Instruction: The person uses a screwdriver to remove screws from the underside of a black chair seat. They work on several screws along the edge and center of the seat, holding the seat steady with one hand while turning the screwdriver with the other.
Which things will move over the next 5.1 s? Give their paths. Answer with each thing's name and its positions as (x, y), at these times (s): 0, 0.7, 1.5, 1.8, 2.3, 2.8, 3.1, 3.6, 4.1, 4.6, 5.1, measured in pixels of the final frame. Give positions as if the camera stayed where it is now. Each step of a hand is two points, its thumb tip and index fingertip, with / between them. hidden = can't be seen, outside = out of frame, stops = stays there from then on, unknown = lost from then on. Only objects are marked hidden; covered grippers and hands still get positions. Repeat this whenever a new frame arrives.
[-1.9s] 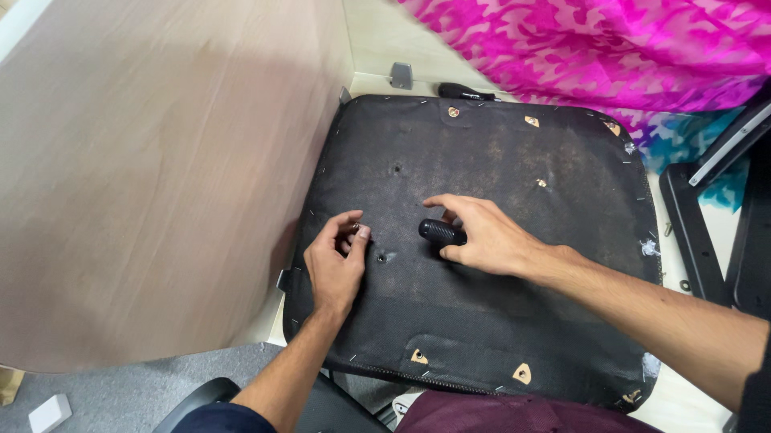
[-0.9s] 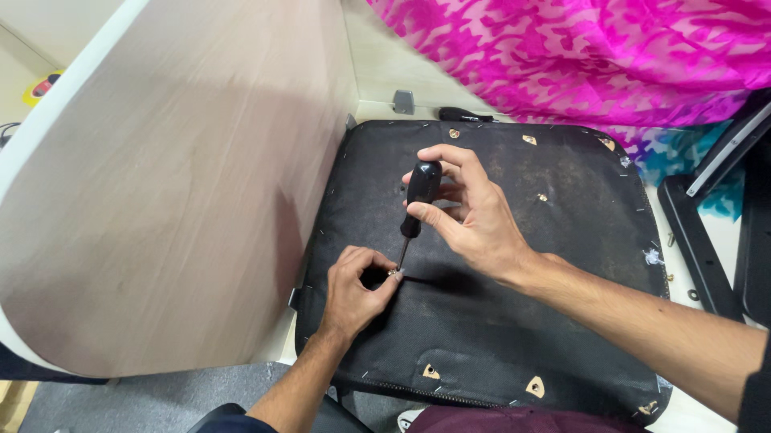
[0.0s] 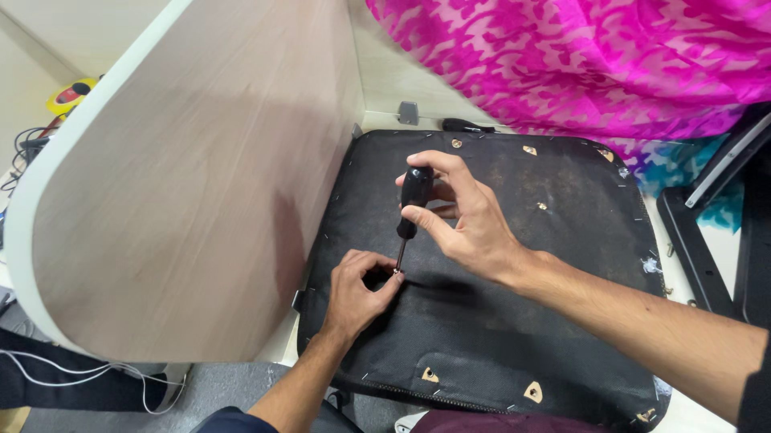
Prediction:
black-handled screwdriver: (410, 219) (413, 216) (566, 185) (664, 252) (675, 266) (676, 266) (678, 264) (675, 254) (686, 228) (674, 234) (672, 277)
black chair seat: (484, 272) (484, 272) (484, 272) (491, 267) (502, 266) (504, 258) (499, 248) (494, 230) (498, 183) (497, 198) (495, 255)
left hand: (400, 276)/(394, 265) (394, 275)/(392, 267) (386, 260)/(390, 246) (363, 234)/(320, 224) (350, 205)/(324, 224) (363, 207)/(332, 227) (356, 205)/(328, 231) (341, 194)/(329, 229) (322, 150)/(316, 188) (489, 257)/(457, 218) (533, 364)/(520, 296)
right hand: (408, 214)/(412, 161) (422, 214)/(422, 160) (596, 137)/(605, 130) (614, 206)/(653, 210) (615, 218)/(632, 235) (623, 214)/(641, 226) (632, 211)/(653, 219) (653, 202)/(676, 191) (689, 166)/(724, 144) (678, 170)/(702, 160) (630, 228)/(642, 216)

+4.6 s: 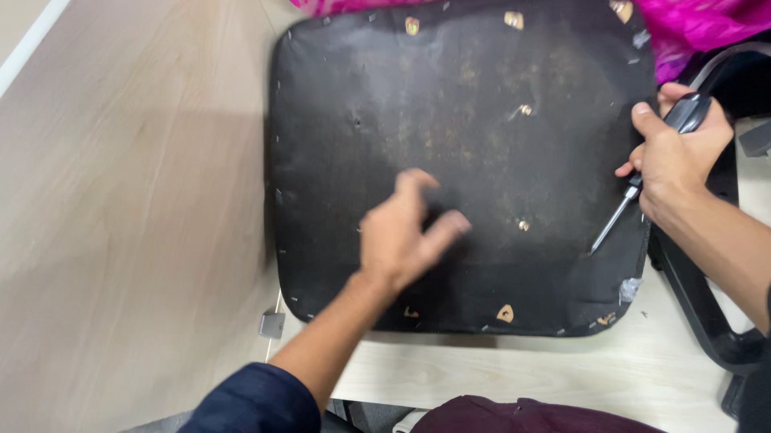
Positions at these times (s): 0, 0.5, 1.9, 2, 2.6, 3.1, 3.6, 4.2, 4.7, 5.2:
black-handled screwdriver: (643, 176) (648, 219) (716, 232) (715, 239) (692, 228) (722, 265) (733, 283) (741, 299) (739, 305) (707, 323)
black chair seat: (460, 166) (466, 224) (469, 233) stops
small metal screw: hidden hidden (583, 276) (585, 280) (588, 308) (613, 333) stops
left hand: (456, 226)/(422, 192) (516, 325)/(498, 261) (596, 281)/(585, 267) (596, 290)/(589, 272) (602, 321)/(591, 303) (625, 346)/(611, 326) (623, 349)/(619, 328) (619, 347)/(614, 328) stops
right hand: (638, 109)/(662, 95) (600, 176)/(612, 163) (735, 217)/(756, 154) (737, 222)/(760, 160) (718, 216)/(737, 169) (744, 248)/outside (752, 270)/outside (763, 293)/outside (752, 295)/outside (710, 339)/(723, 301)

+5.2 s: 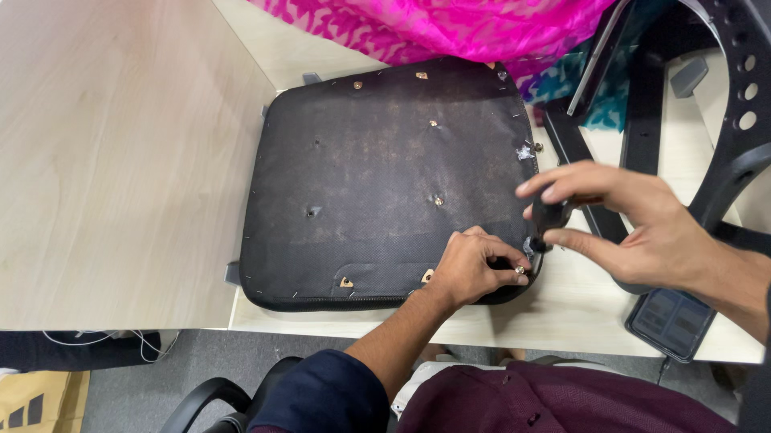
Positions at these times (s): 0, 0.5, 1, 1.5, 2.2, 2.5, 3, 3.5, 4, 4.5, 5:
black-handled screwdriver: (545, 224) (552, 204) (542, 206) (545, 208) (546, 203) (547, 204) (539, 203) (544, 209) (542, 211) (541, 217) (549, 210)
right hand: (555, 241)/(546, 198) (565, 208)/(571, 158) (558, 212)/(555, 165) (562, 216)/(560, 166) (566, 207)/(568, 156) (565, 205)/(562, 155) (541, 219)/(548, 162) (555, 214)/(557, 168) (568, 212)/(568, 181) (573, 204)/(558, 177) (572, 217)/(564, 174)

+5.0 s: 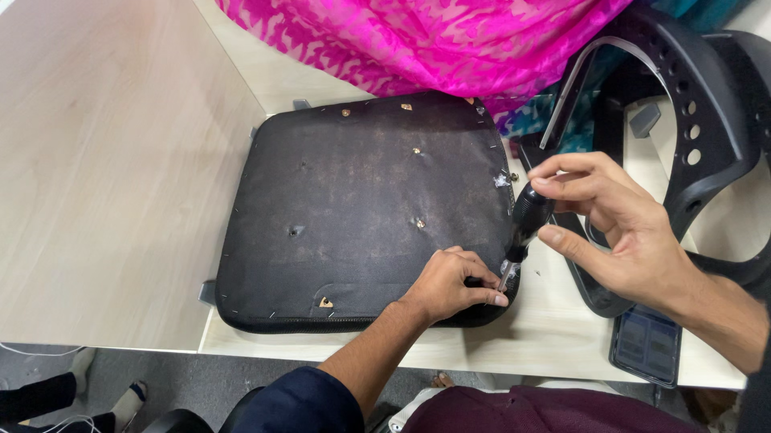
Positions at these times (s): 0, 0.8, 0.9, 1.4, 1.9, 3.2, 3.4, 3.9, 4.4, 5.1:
black-handled screwdriver: (524, 230) (521, 241) (521, 240) (524, 242) (547, 195) (554, 258) stops
left hand: (505, 304)/(497, 289) (509, 310)/(495, 293) (508, 312)/(491, 294) (504, 304)/(494, 292) (496, 301)/(505, 296) (497, 307)/(508, 298) (509, 308)/(507, 297) (505, 304)/(515, 297) (511, 305)/(510, 288) (507, 310)/(511, 284)
right hand: (546, 238)/(537, 197) (538, 243)/(535, 211) (537, 242)/(536, 206) (555, 257)/(541, 223) (570, 140)/(570, 104) (482, 245)/(475, 221) (485, 244)/(474, 220) (484, 243)/(473, 220) stops

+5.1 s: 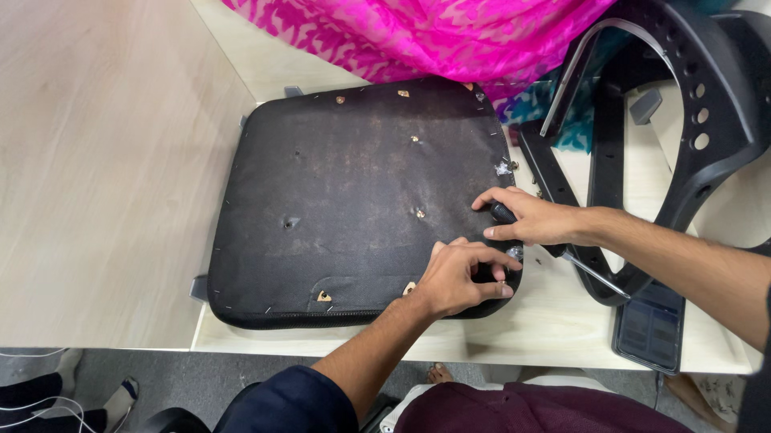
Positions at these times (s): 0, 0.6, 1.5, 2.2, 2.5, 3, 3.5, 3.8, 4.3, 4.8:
black-handled screwdriver: (554, 247) (563, 196) (539, 217) (535, 220) (536, 228) (535, 233) (523, 232) (528, 232) (533, 239) (521, 227)
right hand: (480, 234)/(475, 210) (548, 172)/(546, 98) (538, 220)/(568, 154) (532, 225)/(552, 162) (528, 240)/(544, 180) (541, 245)/(553, 191) (529, 255)/(536, 213) (518, 251)/(536, 203) (524, 255)/(535, 210) (527, 238)/(540, 196)

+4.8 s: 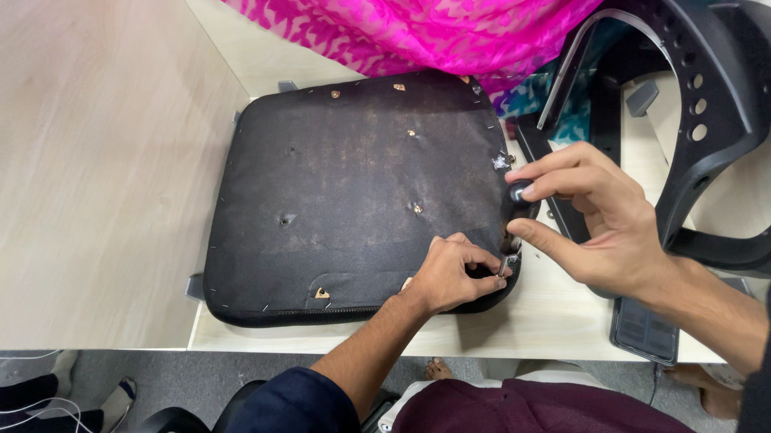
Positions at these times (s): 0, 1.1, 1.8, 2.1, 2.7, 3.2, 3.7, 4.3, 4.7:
left hand: (502, 285)/(505, 272) (502, 283)/(503, 272) (503, 283)/(504, 270) (503, 283)/(502, 271) (503, 282)/(502, 271) (503, 283)/(502, 271) (501, 284)/(501, 272) (497, 290)/(498, 258) (497, 288)/(500, 260)
right hand: (520, 232)/(533, 190) (527, 221)/(526, 194) (523, 220)/(525, 180) (540, 216)/(535, 187) (539, 213)/(530, 187) (533, 218)/(537, 190) (530, 224)/(541, 186) (536, 223)/(535, 191) (523, 231)/(526, 194)

